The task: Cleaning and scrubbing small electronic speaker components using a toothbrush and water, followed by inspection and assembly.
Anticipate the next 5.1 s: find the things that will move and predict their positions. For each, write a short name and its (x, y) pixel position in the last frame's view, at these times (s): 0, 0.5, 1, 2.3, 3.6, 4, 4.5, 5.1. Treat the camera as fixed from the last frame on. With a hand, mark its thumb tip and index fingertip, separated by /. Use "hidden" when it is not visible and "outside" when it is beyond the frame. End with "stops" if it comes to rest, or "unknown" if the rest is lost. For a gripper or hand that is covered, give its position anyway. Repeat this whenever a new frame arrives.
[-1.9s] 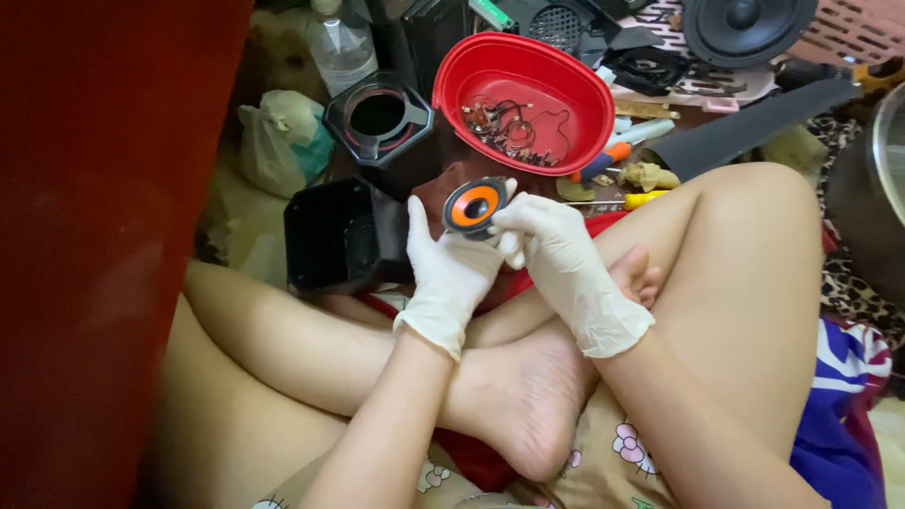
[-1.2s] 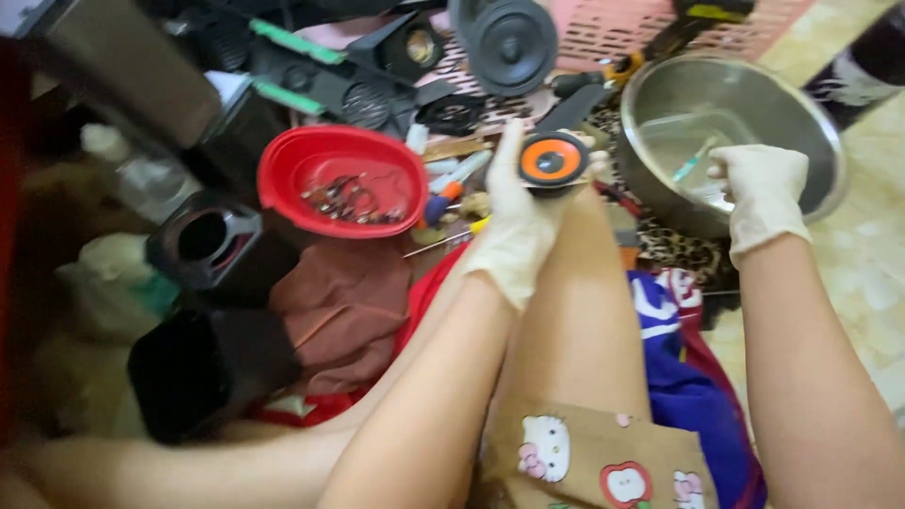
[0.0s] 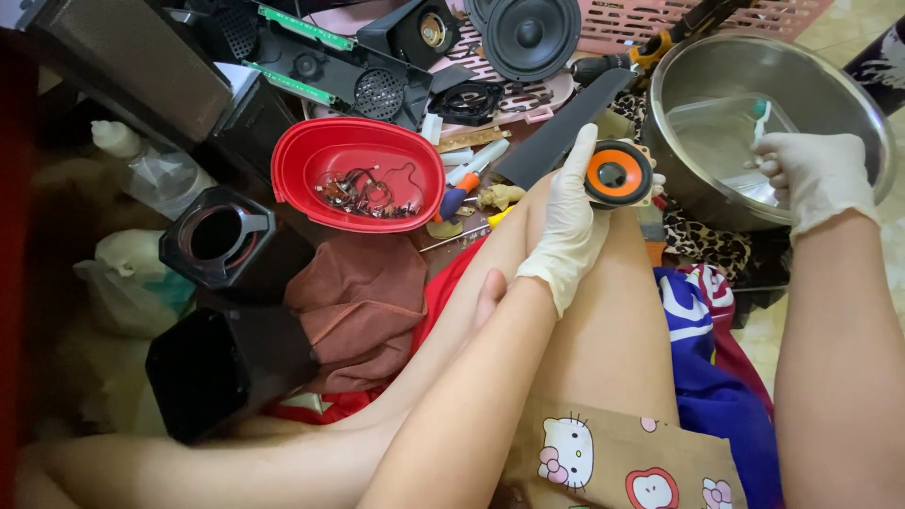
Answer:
small speaker driver with orange cone: (615, 175) (616, 174) (400, 254) (328, 293) (334, 289) stops
white and teal toothbrush: (758, 139) (752, 155) (576, 89) (373, 274) (365, 263) stops
left hand: (585, 131)/(628, 148) (580, 128)/(629, 145) (361, 231)/(392, 226) (311, 310)/(335, 321) (322, 309)/(346, 314) stops
right hand: (765, 145)/(768, 154) (762, 147)/(763, 155) (620, 113)/(594, 126) (369, 295)/(387, 279) (358, 265)/(406, 278) (362, 266)/(409, 277) (359, 264)/(409, 275) (359, 269)/(408, 284)

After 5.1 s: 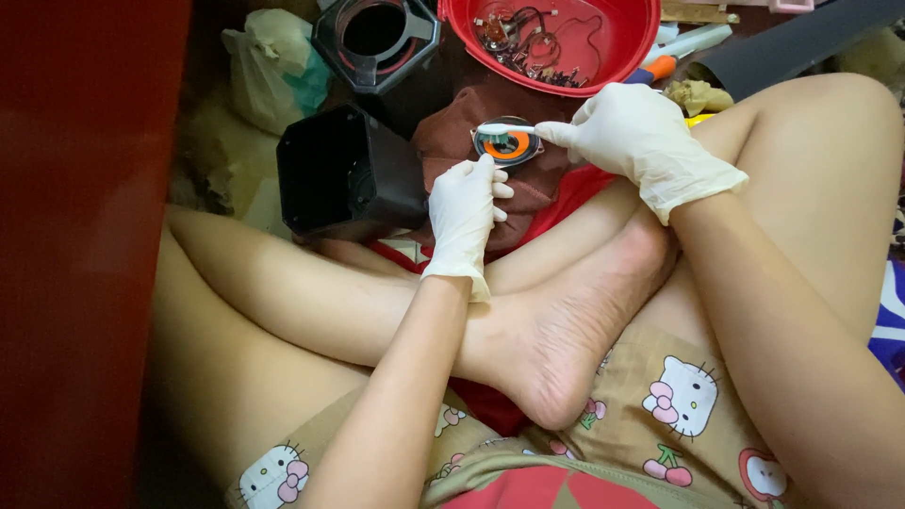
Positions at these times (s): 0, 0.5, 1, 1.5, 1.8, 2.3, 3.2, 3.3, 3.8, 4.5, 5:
white and teal toothbrush: (542, 130) (544, 125) (540, 131) (541, 123) (538, 127) (533, 117) (542, 137) (546, 140) (574, 149) (564, 146) (573, 137)
left hand: (485, 160)/(504, 174) (485, 157)/(506, 173) (483, 158)/(502, 172) (482, 156)/(503, 171) (482, 157)/(503, 172) (483, 154)/(503, 171) (470, 148)/(505, 173) (462, 144)/(504, 173) (479, 147)/(509, 170) (488, 151)/(512, 173) (492, 151)/(510, 169)
right hand: (540, 128)/(585, 165) (543, 125)/(586, 161) (540, 130)/(583, 165) (539, 124)/(585, 158) (536, 127)/(581, 160) (533, 117)/(574, 143) (549, 137)/(586, 159) (551, 140)/(591, 160) (588, 153)/(633, 151) (577, 147)/(611, 141) (594, 156)/(633, 131)

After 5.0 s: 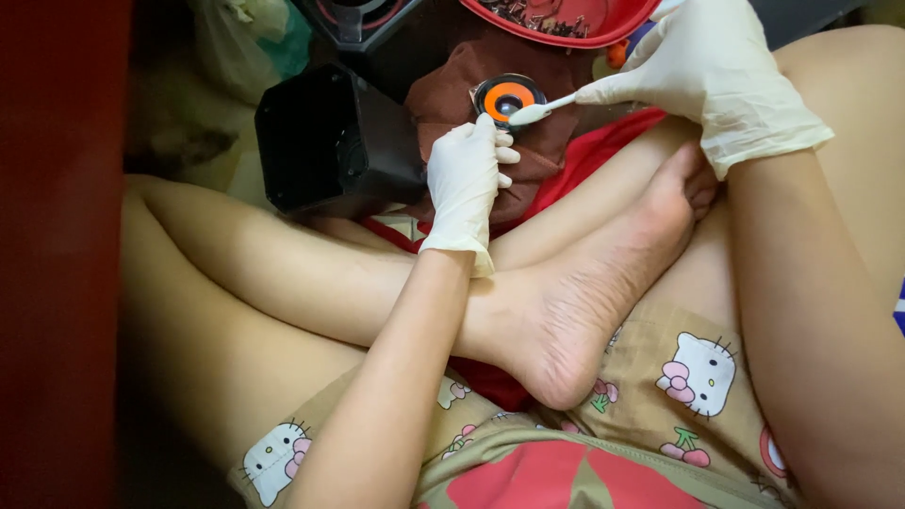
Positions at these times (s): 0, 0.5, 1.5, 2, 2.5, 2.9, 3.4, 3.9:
small speaker driver with orange cone: (508, 103) (509, 104) (507, 106) (506, 110) (507, 111) (509, 111) (502, 112) (514, 85)
white and teal toothbrush: (573, 99) (585, 96) (577, 95) (569, 110) (593, 108) (586, 106) (575, 106) (584, 77)
right hand: (595, 117)/(635, 88) (599, 138)/(630, 118) (618, 205)/(650, 189) (617, 210)/(650, 194) (599, 118)/(645, 99) (603, 105)/(652, 88) (589, 112)/(636, 99) (594, 79)/(622, 60)

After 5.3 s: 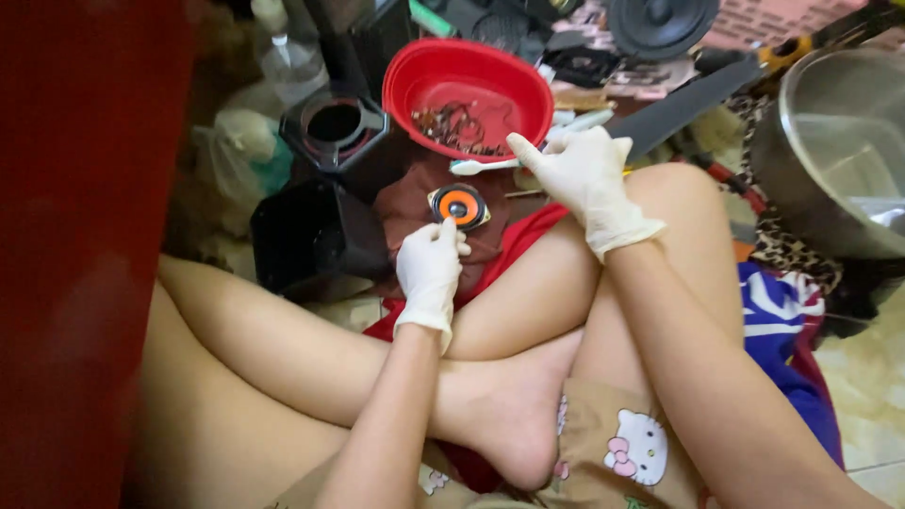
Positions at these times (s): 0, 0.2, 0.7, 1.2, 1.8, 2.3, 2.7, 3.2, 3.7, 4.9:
white and teal toothbrush: (512, 163) (503, 195) (503, 180) (517, 183) (520, 181) (515, 197) (523, 178) (509, 194) (525, 178) (537, 181)
left hand: (451, 225)/(462, 239) (452, 226)/(465, 236) (455, 222)/(467, 236) (454, 223)/(468, 236) (453, 223)/(468, 236) (452, 221)/(468, 237) (453, 224)/(468, 235) (454, 222)/(469, 236) (455, 222)/(470, 236) (470, 226)/(445, 208)
right hand: (500, 144)/(533, 165) (495, 189)/(535, 194) (513, 178)/(531, 179) (531, 176)/(555, 185) (536, 174)/(559, 186) (529, 192)/(553, 193) (537, 170)/(562, 181) (523, 187)/(545, 183) (540, 169)/(562, 170) (554, 175)/(572, 174)

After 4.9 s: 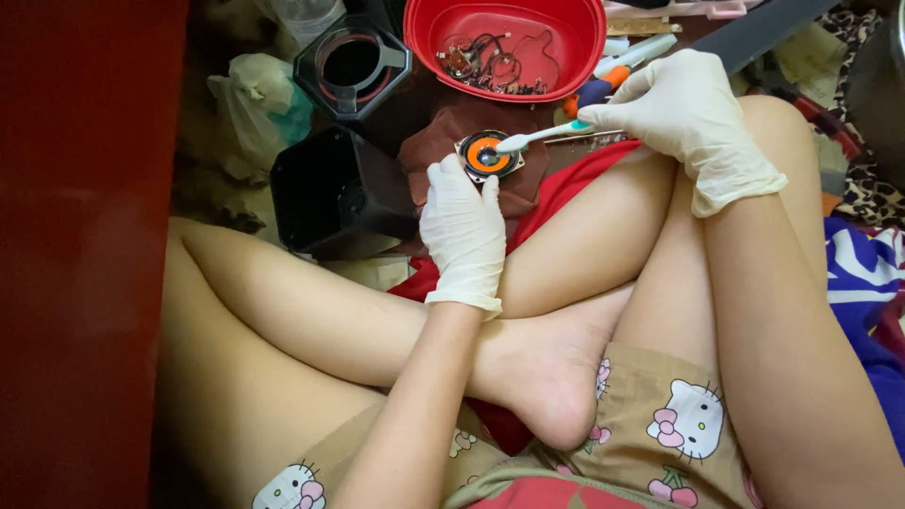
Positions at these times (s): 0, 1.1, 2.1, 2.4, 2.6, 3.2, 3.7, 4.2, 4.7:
small speaker driver with orange cone: (489, 154) (487, 155) (499, 130) (491, 179) (491, 177) (489, 177) (490, 179) (492, 179) (501, 182)
white and teal toothbrush: (568, 127) (564, 124) (565, 101) (562, 118) (546, 130) (544, 140) (542, 148) (547, 143) (539, 152)
left hand: (491, 184)/(463, 165) (497, 176)/(466, 182) (480, 178)/(479, 144) (463, 179)/(488, 220) (463, 177)/(489, 215) (462, 176)/(494, 218) (464, 176)/(495, 218) (466, 181)/(497, 220) (491, 198)/(486, 192)
right hand: (589, 120)/(611, 117) (583, 115)/(609, 114) (591, 93)/(608, 93) (583, 101)/(607, 126) (565, 126)/(594, 130) (563, 140)/(593, 143) (562, 147)/(596, 148) (562, 143)/(590, 149) (561, 152)/(580, 156)

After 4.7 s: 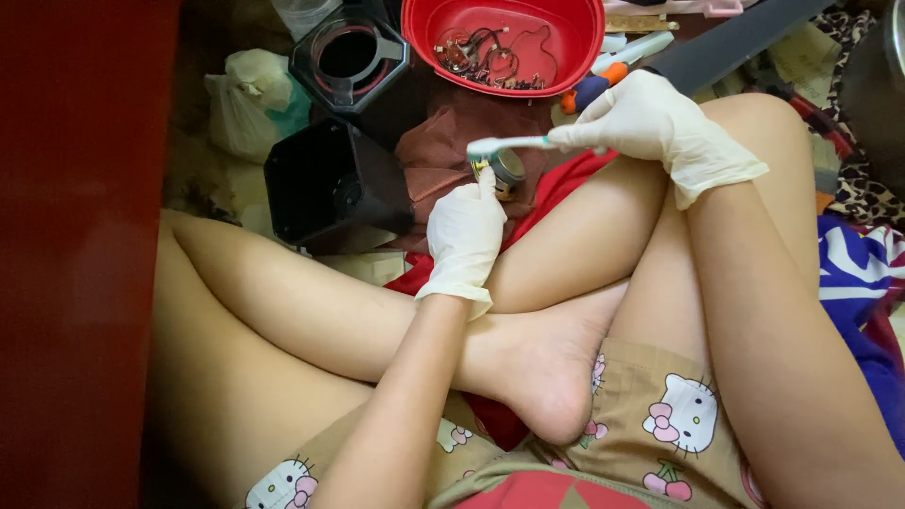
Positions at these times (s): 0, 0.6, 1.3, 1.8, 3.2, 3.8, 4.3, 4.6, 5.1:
small speaker driver with orange cone: (501, 173) (503, 172) (481, 159) (486, 161) (475, 163) (473, 156) (481, 159) (487, 149) (480, 148)
white and teal toothbrush: (540, 141) (541, 141) (547, 148) (542, 150) (536, 158) (507, 145) (496, 135) (528, 126) (546, 127)
left hand: (490, 188)/(485, 182) (494, 180)/(487, 201) (445, 162)/(474, 188) (457, 163)/(491, 201) (432, 163)/(481, 195) (439, 167)/(482, 191) (458, 173)/(496, 197) (466, 167)/(506, 176) (454, 165)/(489, 164)
right hand: (563, 142)/(581, 147) (563, 141)/(578, 149) (571, 147)/(593, 144) (563, 146)/(590, 142) (557, 158)/(593, 163) (523, 147)/(541, 141) (513, 133)/(529, 129) (549, 128)/(568, 120) (564, 125)/(581, 119)

